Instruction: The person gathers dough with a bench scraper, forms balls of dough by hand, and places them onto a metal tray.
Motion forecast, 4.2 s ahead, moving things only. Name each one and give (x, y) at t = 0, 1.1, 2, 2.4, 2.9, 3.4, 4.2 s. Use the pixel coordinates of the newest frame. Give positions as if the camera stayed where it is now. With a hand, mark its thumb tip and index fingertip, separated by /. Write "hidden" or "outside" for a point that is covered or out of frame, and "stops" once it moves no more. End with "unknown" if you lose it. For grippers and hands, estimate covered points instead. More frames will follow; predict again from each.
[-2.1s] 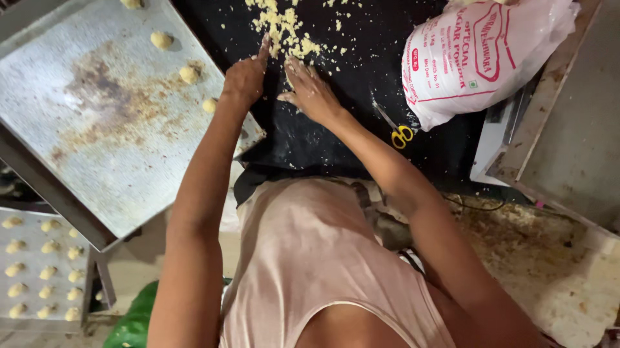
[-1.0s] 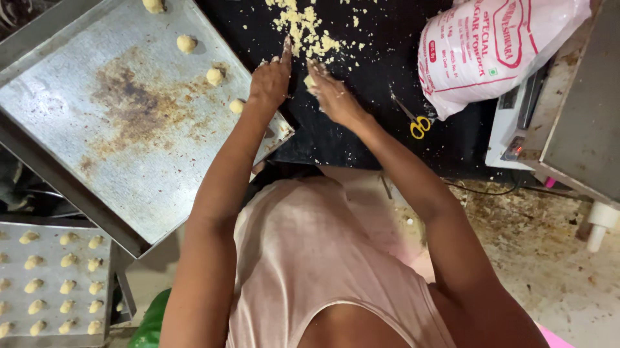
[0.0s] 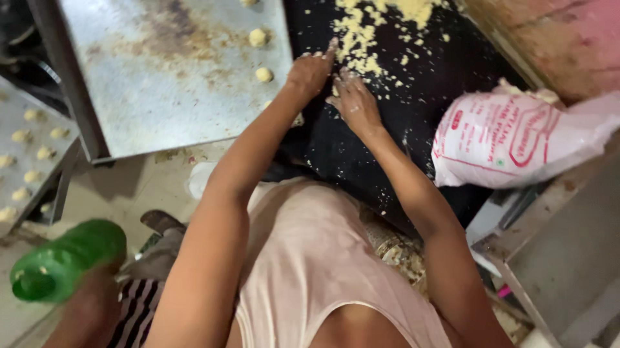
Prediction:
pale yellow dough ball: (337, 89) (343, 89) hidden hidden (293, 59) outside hidden
left hand: (322, 71)/(332, 38) (311, 72)/(336, 40) (324, 74)/(341, 37) (322, 59)/(328, 18) (243, 50)/(234, 8) outside outside
right hand: (334, 95)/(335, 79) (333, 103)/(344, 77) (339, 98)/(338, 81) (345, 93)/(339, 76) (304, 72)/(301, 59) outside (339, 49)/(373, 38)

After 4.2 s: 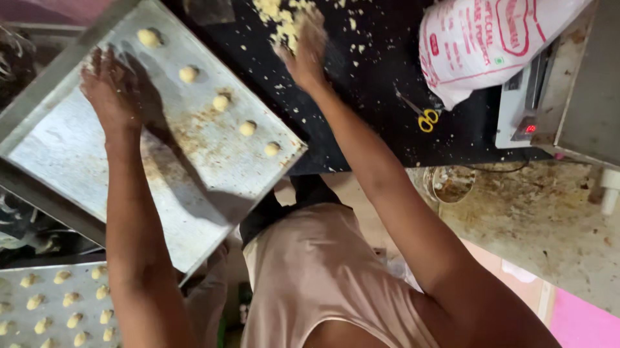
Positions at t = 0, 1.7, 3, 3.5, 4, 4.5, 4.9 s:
pale yellow dough ball: hidden hidden hidden hidden (280, 99) (267, 84) (256, 89)
left hand: (130, 82)/(116, 56) (249, 151)/(243, 132) (85, 346)/outside (258, 173)/(255, 154) (264, 169)/(259, 151) (277, 143)/(275, 127) (268, 128)/(261, 110)
right hand: (277, 48)/(299, 14) outside (297, 48)/(299, 44) (306, 59)/(310, 57) (283, 102)/(272, 94) (275, 86)/(266, 81) (272, 93)/(260, 87)

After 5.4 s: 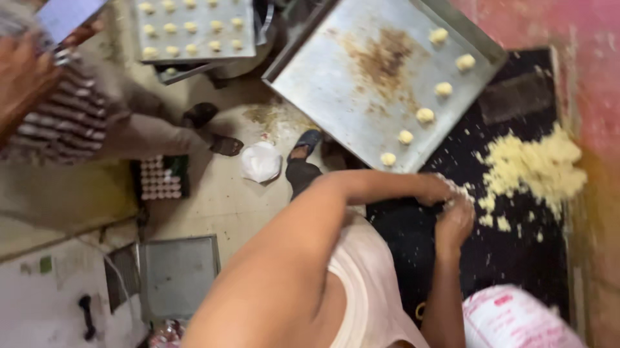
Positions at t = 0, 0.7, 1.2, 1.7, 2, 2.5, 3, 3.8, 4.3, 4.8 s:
pale yellow dough ball: (461, 201) (447, 214) (460, 199) (473, 199) (478, 206) (467, 203) stops
left hand: (436, 202)/(449, 199) (450, 206)/(472, 205) (474, 177)/(491, 177) (473, 169)/(490, 172) (475, 185)/(491, 185) (475, 182)/(483, 185) (465, 187)/(487, 188) (462, 165)/(483, 173) (457, 185)/(463, 186) (459, 189)/(495, 188)
right hand: (450, 206)/(461, 193) (447, 216)/(456, 204) (441, 215)/(456, 195) (467, 221)/(472, 197) (471, 218)/(500, 208) (462, 208)/(483, 201) (462, 201)/(463, 197) (457, 207)/(475, 197) (465, 203)/(466, 198) (459, 199)/(460, 195)

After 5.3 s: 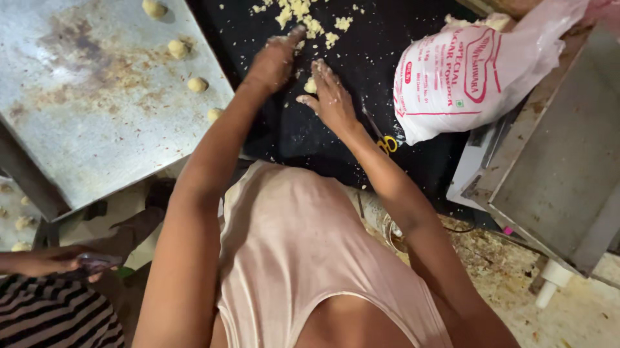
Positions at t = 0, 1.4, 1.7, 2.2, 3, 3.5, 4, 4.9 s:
pale yellow dough ball: (311, 85) (296, 65) hidden hidden (297, 67) (302, 60) (308, 53) outside
left hand: (285, 60)/(300, 29) (264, 53)/(265, 37) (264, 54)/(264, 35) (264, 54)/(262, 32) (263, 46)/(257, 20) (259, 52)/(259, 25) (247, 50)/(249, 43) (147, 23)/outside
right hand: (305, 98)/(316, 67) (300, 80)/(293, 49) (295, 70)/(285, 58) (292, 87)/(291, 68) (295, 88)/(295, 55) (305, 71)/(299, 59) (309, 67)/(306, 50) (201, 14)/outside

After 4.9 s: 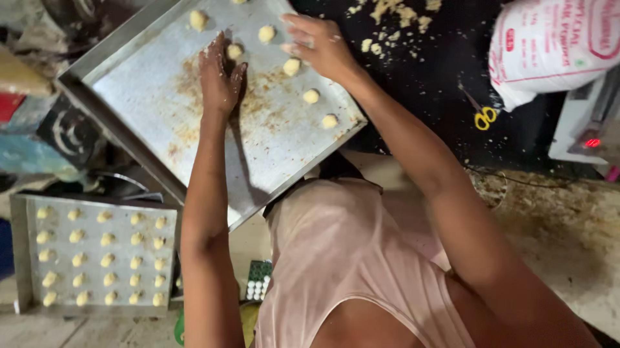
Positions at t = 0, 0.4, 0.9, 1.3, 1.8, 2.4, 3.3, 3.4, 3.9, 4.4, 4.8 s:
pale yellow dough ball: (198, 19) (198, 19) (220, 26) (229, 19) stops
pale yellow dough ball: (233, 51) (259, 42) (276, 55) stops
lump of pale yellow dough: hidden hidden hidden hidden hidden (412, 24) (413, 50) (416, 60) (397, 65) (383, 55) (395, 50)
left hand: (241, 68)/(221, 39) (247, 52)/(231, 32) (212, 47)/(179, 7) (196, 63)/(171, 30) (330, 40)/(316, 11) (375, 66)/(377, 40) (389, 74)/(396, 40) (390, 70)/(399, 41) (372, 56)/(373, 44) stops
right hand: (290, 48)/(284, 16) (415, 77)/(420, 63) (427, 82)/(430, 69) (402, 29)/outside unknown

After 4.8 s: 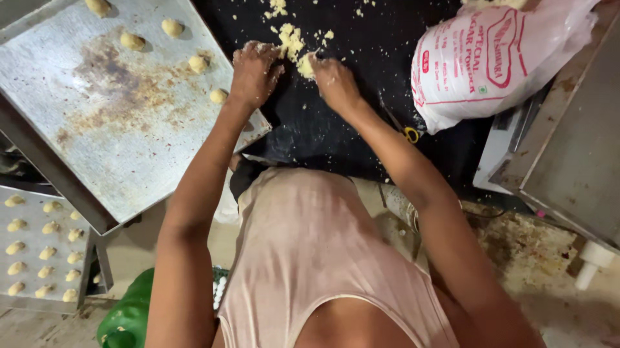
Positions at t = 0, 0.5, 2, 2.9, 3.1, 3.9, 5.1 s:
left hand: (281, 71)/(279, 53) (280, 67)/(276, 47) (272, 56)/(282, 48) (282, 58)/(283, 46) (281, 58)/(282, 44) (274, 58)/(273, 46) (328, 78)/(325, 72)
right hand: (322, 78)/(313, 56) (318, 68)/(304, 44) (304, 80)/(295, 64) (306, 82)/(301, 68) (307, 88)/(304, 65) (305, 83)/(289, 72) (318, 100)/(320, 94)

